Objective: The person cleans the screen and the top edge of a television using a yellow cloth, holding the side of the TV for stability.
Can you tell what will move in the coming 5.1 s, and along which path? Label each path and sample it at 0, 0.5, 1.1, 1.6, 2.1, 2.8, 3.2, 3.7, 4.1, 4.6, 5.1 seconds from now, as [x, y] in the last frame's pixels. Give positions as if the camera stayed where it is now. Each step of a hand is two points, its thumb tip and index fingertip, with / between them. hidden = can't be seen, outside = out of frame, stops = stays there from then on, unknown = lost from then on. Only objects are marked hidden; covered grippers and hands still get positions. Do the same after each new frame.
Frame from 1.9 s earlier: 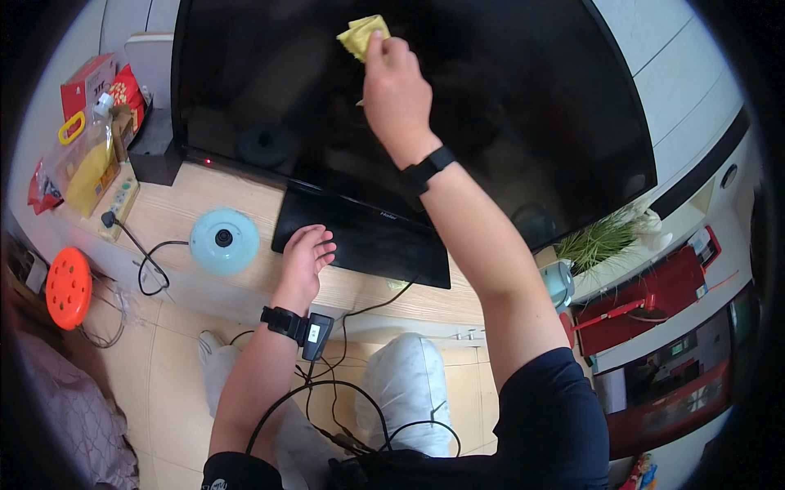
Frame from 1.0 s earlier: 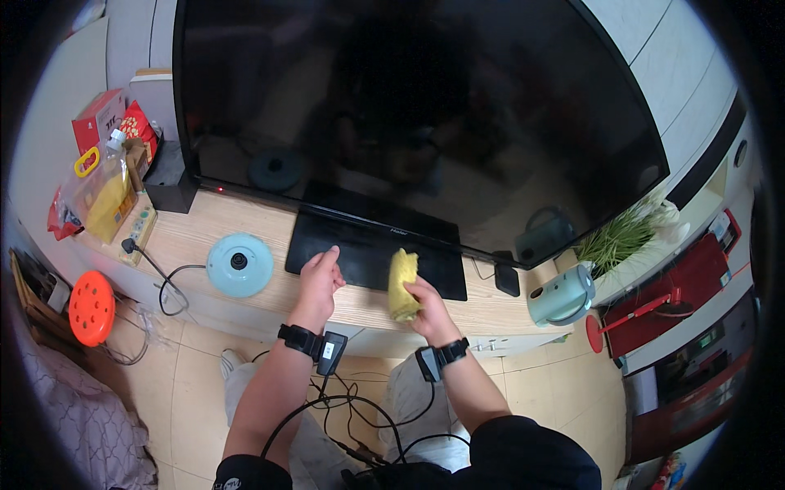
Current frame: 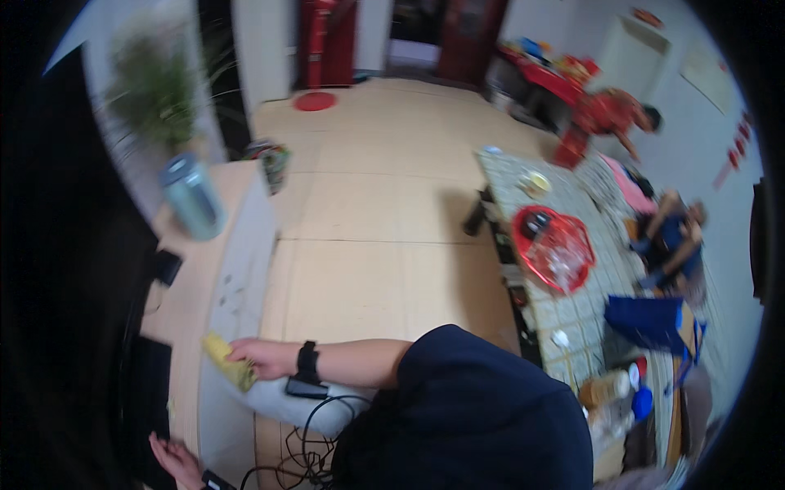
yellow cloth: [228, 361] [263, 312] stops
left hand: [154, 442]/[158, 438] [164, 376]/[157, 365] [157, 367]/[165, 362] [170, 367]/[167, 363] [164, 355]/[174, 362] [163, 356]/[173, 364] [160, 358]/[172, 368] stops
right hand: [227, 357]/[220, 356] [264, 309]/[253, 307] stops

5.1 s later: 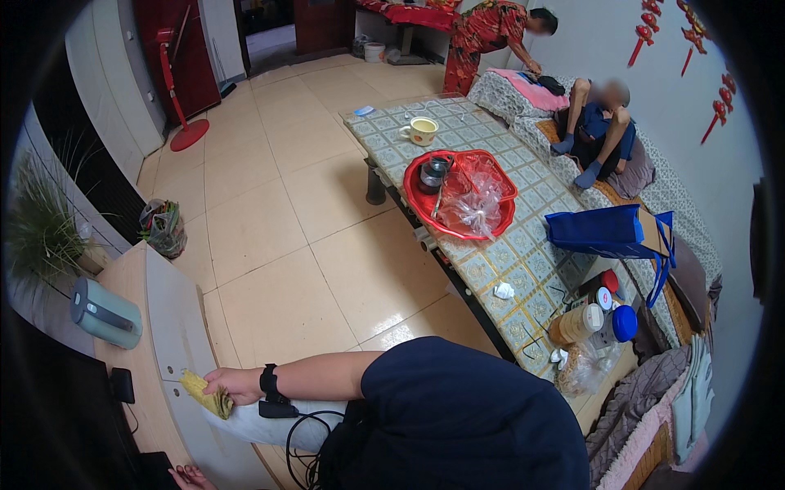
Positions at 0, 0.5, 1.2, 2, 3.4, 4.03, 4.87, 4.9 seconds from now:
yellow cloth: [205, 393] [206, 393] [206, 394] [206, 394] [212, 376] stops
left hand: [167, 469]/[179, 471] [167, 469]/[181, 471] [168, 470]/[181, 472] [169, 470]/[184, 473] [176, 431]/[186, 441] [178, 438]/[187, 440] stops
right hand: [203, 392]/[198, 393] [203, 392]/[199, 394] [203, 392]/[198, 394] [204, 393]/[199, 394] [210, 373]/[205, 375] stops

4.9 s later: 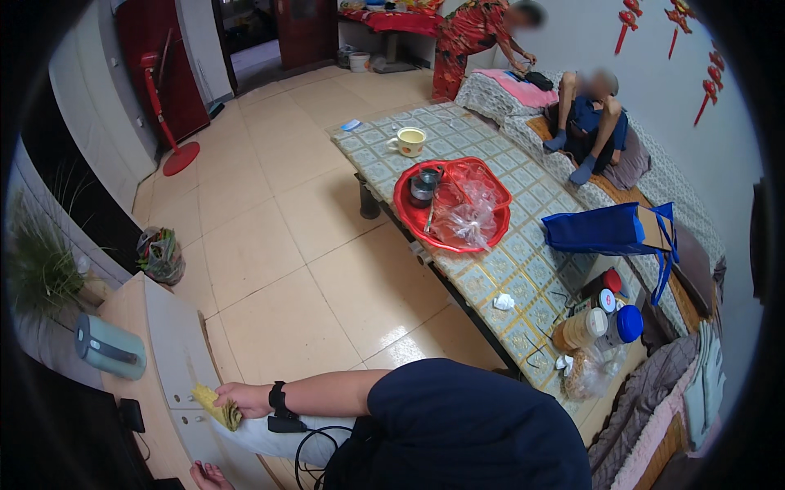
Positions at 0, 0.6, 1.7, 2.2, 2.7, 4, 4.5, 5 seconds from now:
yellow cloth: [216, 405] [216, 406] [214, 407] [214, 407] [213, 408] outside outside outside
left hand: [191, 464]/[199, 467] [193, 465]/[199, 461] [195, 467]/[201, 462] [195, 467]/[201, 462] [192, 466]/[200, 467] outside outside outside
right hand: [215, 404]/[210, 405] [214, 405]/[209, 405] [214, 406]/[208, 407] [214, 405]/[208, 407] [212, 406]/[207, 408] outside outside outside

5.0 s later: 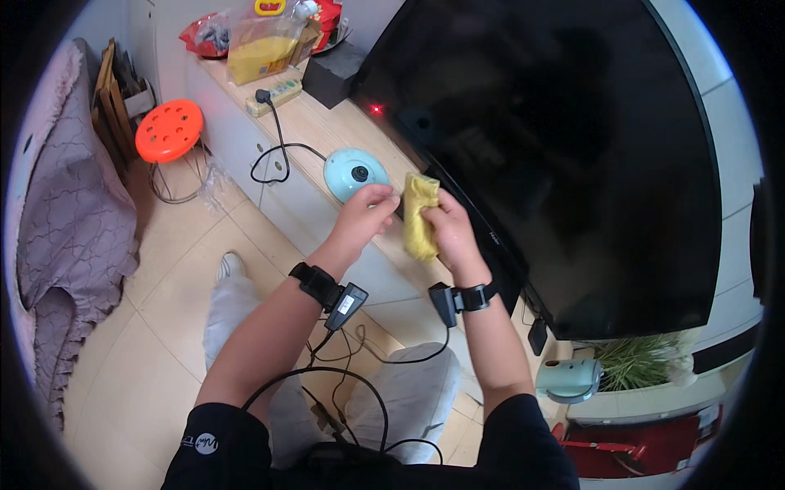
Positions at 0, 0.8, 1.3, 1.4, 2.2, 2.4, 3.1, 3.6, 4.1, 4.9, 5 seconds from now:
yellow cloth: [420, 216] [421, 172] [427, 140] [426, 139] [423, 141] [434, 131] [455, 110] [455, 122] [438, 134] [424, 158] [432, 144]
left hand: [392, 196]/[393, 198] [389, 209]/[389, 206] [392, 210]/[393, 209] [393, 212]/[395, 210] [396, 213]/[398, 210] [397, 213]/[399, 210] [395, 214]/[398, 211] [398, 215]/[402, 213] stops
right hand: [424, 212]/[415, 191] [425, 182]/[429, 172] [438, 149]/[438, 137] [436, 149]/[436, 137] [431, 151]/[431, 143] [442, 137]/[442, 128] [465, 107]/[465, 98] [464, 124]/[463, 116] [445, 137]/[447, 131] [431, 159]/[434, 156] [439, 145]/[441, 139]

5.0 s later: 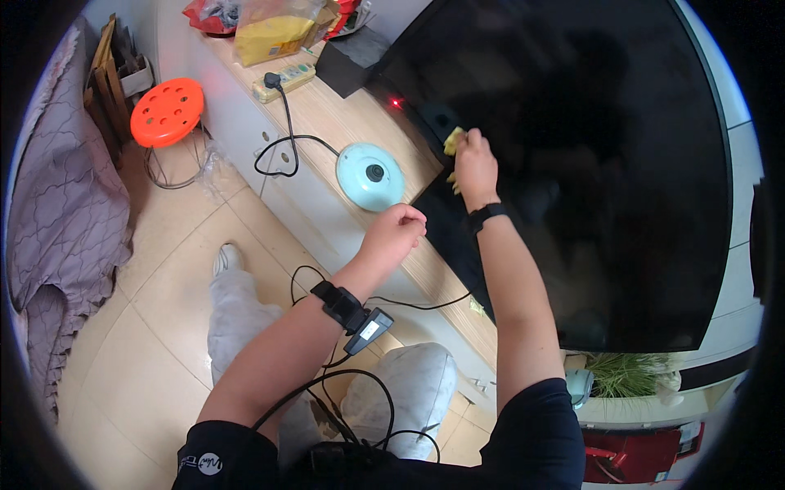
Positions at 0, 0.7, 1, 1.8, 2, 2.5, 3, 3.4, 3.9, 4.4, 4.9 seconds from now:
yellow cloth: [454, 146] [489, 124] [527, 107] [547, 70] [514, 102] [496, 104] [607, 35] [446, 119] [601, 17] [427, 106] outside
left hand: [421, 224]/[424, 222] [417, 223]/[420, 221] [418, 224]/[421, 221] [412, 219]/[416, 216] [414, 219]/[417, 216] [416, 220]/[419, 217] [409, 218]/[413, 216] stops
right hand: [462, 149]/[463, 142] [504, 127]/[503, 118] [538, 116]/[537, 103] [560, 81]/[564, 66] [527, 109]/[528, 93] [509, 119]/[509, 101] [618, 40]/[620, 24] [457, 127]/[459, 115] [607, 27]/[612, 11] [442, 108]/[441, 90] outside

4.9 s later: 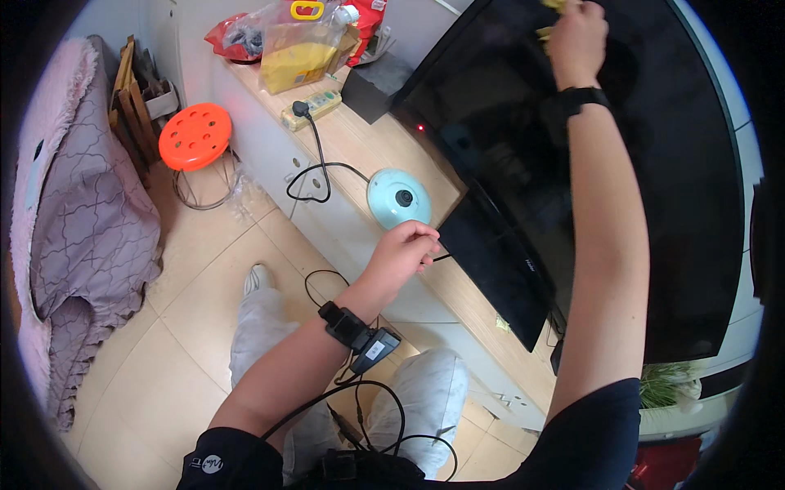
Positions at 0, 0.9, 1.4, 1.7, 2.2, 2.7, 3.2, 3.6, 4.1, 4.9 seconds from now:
yellow cloth: [551, 15] [508, 15] [432, 89] [488, 50] [678, 214] [669, 228] [583, 228] [686, 287] [561, 276] [679, 295]
right hand: [567, 12]/[573, 2] [522, 24]/[519, 8] [444, 98]/[446, 89] [499, 66]/[502, 57] [676, 233]/[693, 213] [665, 243]/[683, 230] [589, 246]/[597, 223] [683, 293]/[695, 289] [566, 286]/[571, 276] [677, 305]/[687, 302]

